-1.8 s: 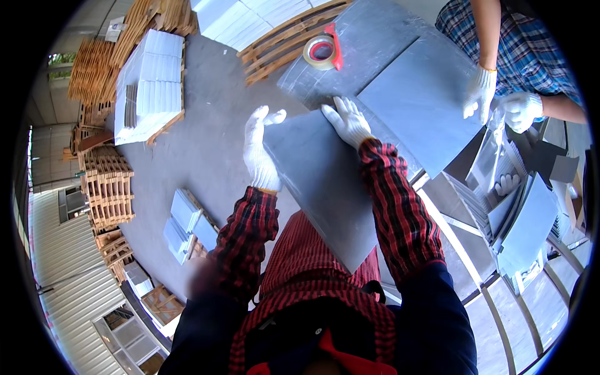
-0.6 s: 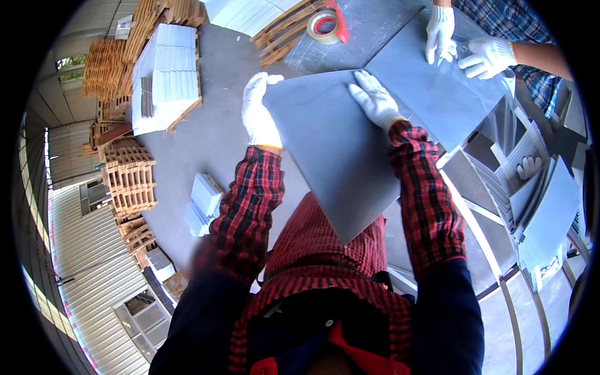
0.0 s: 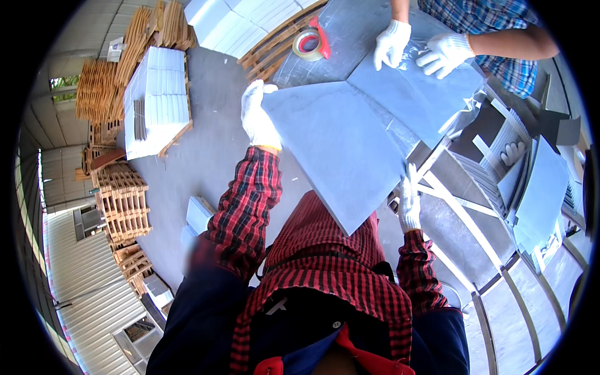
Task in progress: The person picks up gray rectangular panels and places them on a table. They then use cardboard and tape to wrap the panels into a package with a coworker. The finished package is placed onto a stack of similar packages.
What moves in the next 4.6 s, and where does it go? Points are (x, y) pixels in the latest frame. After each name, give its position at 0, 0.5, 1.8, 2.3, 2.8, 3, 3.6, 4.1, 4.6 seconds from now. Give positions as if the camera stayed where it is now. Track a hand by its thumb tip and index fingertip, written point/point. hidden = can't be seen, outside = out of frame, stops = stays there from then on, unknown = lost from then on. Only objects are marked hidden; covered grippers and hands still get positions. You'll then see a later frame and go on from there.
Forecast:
gray square panel: (336, 150) (351, 141) (396, 137) (389, 145) (428, 178) (432, 181) (402, 183) (395, 145) (396, 96)
left hand: (257, 89)/(258, 84) (266, 76)/(268, 72) (352, 96)/(357, 89) (352, 108)/(355, 113) (381, 142)/(387, 150) (397, 144)/(400, 156) (382, 87)/(390, 91) (359, 105)/(379, 98) (359, 99)/(373, 95)
right hand: (403, 182)/(406, 168) (403, 197)/(413, 187) (414, 168)/(412, 166) (389, 229)/(390, 215) (406, 248)/(408, 226) (414, 234)/(411, 226) (379, 235)/(376, 219) (371, 193)/(361, 185) (380, 141)/(380, 133)

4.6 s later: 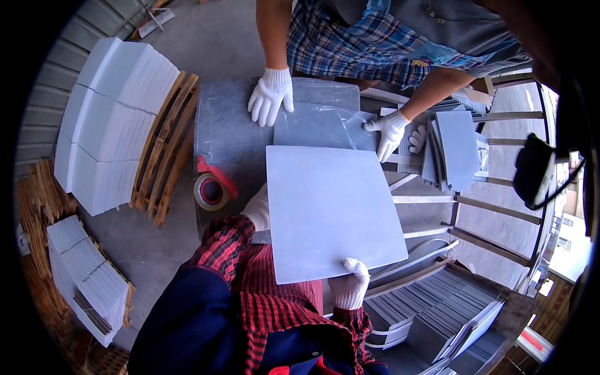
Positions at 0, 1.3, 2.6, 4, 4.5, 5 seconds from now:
gray square panel: (332, 212) (323, 154) (364, 177) (395, 279) hidden hidden
left hand: (283, 210)/(290, 195) (288, 214)/(292, 200) (268, 208)/(254, 190) (365, 319)/(365, 307) (440, 341)/(444, 343) (443, 343)/(443, 346)
right hand: (350, 263)/(342, 253) (328, 198)/(320, 199) (358, 203)/(364, 200) (325, 336)/(324, 333) outside outside

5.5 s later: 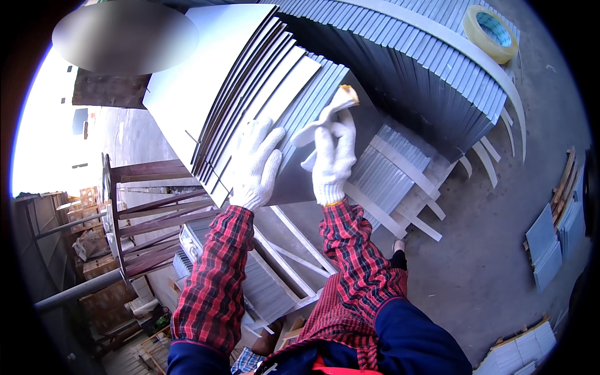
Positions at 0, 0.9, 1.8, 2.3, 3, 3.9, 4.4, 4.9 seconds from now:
gray square panel: (314, 157) (314, 157) (314, 157) (314, 157) (339, 155) (369, 234) (349, 329) (327, 340)
loose white work glove: (327, 116) (290, 185) outside (418, 8) (418, 8) (418, 8) hidden hidden
left hand: (275, 153)/(278, 132) (268, 156)/(273, 136) (285, 153)/(281, 132) (287, 156)/(279, 135) (286, 150)/(285, 130) (328, 299)/(329, 288) (312, 366)/(317, 351) outside/(306, 373)
right hand: (320, 130)/(327, 124) (268, 194)/(283, 172) (397, 31)/(412, 5) (322, 156)/(304, 131) (348, 162)/(330, 144) (379, 251)/(377, 235) (351, 331)/(353, 315) (343, 324)/(334, 305)

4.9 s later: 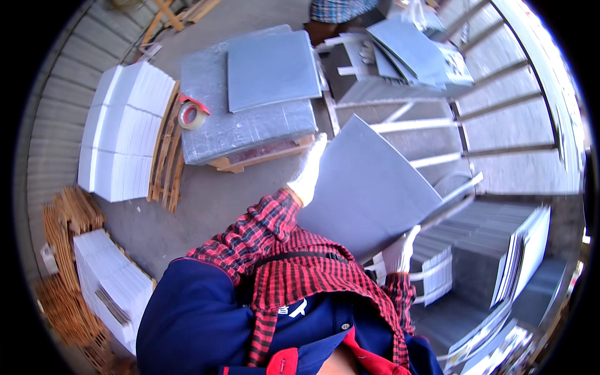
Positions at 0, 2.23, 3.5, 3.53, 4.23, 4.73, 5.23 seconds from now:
gray square panel: (366, 190) (281, 96) (268, 120) (269, 120) (255, 118) (259, 123) (265, 121)
left hand: (322, 136)/(336, 142) (233, 75)/(207, 85) (181, 111)/(192, 104) (181, 112)/(192, 105) (155, 121)/(160, 115) (187, 110)/(178, 111) (191, 103)/(183, 101)
right hand: (394, 233)/(407, 227) (341, 80)/(333, 88) (332, 103)/(321, 114) (331, 103)/(320, 113) (300, 95)/(302, 92) (308, 94)/(307, 92) (374, 169)/(375, 173)

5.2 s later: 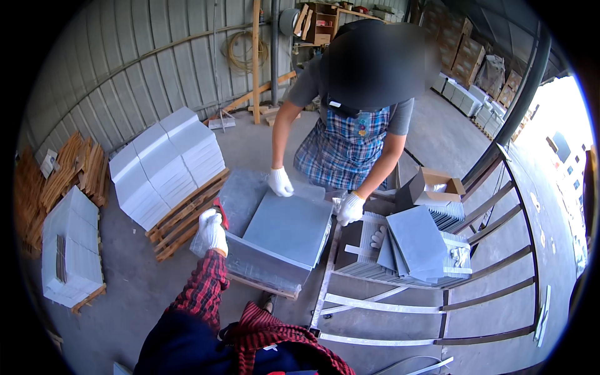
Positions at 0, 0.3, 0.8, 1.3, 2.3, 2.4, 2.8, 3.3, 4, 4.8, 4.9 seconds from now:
gray square panel: (264, 261) (264, 262) (262, 261) (260, 262) (260, 262) (259, 262) (259, 261) (263, 259) (264, 264) (249, 298) (251, 301)
left hand: (218, 217)/(214, 211) (218, 216)/(214, 209) (217, 213)/(213, 207) (215, 216)/(210, 208) (214, 216)/(210, 209) (212, 216)/(208, 209) (214, 214)/(209, 208) (217, 215)/(214, 209) (218, 218)/(214, 214) (203, 286)/(206, 275) (203, 289)/(207, 276)
right hand: (335, 336)/(336, 339) (333, 338)/(332, 341) (330, 347)/(329, 350) (329, 356)/(327, 359) outside outside outside (332, 371)/(328, 374) (348, 342)/(348, 344) (293, 309)/(285, 309) (297, 312)/(289, 312)

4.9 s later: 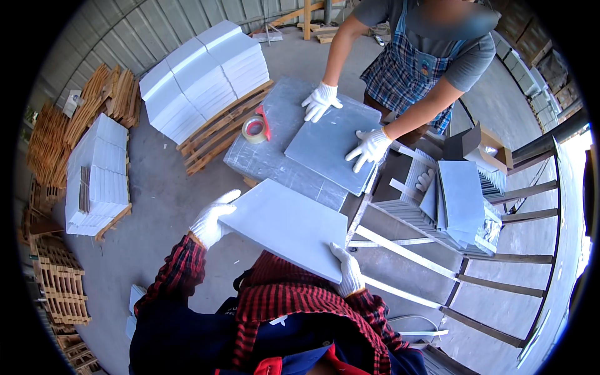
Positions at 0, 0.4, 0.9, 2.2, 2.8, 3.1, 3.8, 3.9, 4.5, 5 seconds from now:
gray square panel: (286, 227) (299, 183) (325, 141) (333, 141) (335, 143) (337, 142) stops
left hand: (232, 207)/(239, 192) (235, 168)/(244, 151) (273, 139)/(282, 132) (278, 168)/(282, 143) (282, 172)/(278, 163) (280, 168)/(278, 157) (320, 266)/(329, 263) (297, 291)/(306, 290) (280, 316)/(286, 315) (340, 333)/(343, 326)
right hand: (333, 244)/(323, 242) (349, 209)/(342, 206) (373, 166)/(367, 168) (353, 216)/(379, 197) (349, 203)/(359, 202) (348, 203)/(360, 202) (289, 319)/(296, 322) (278, 322)/(284, 326) (260, 320)/(265, 321) (298, 339)/(302, 343)

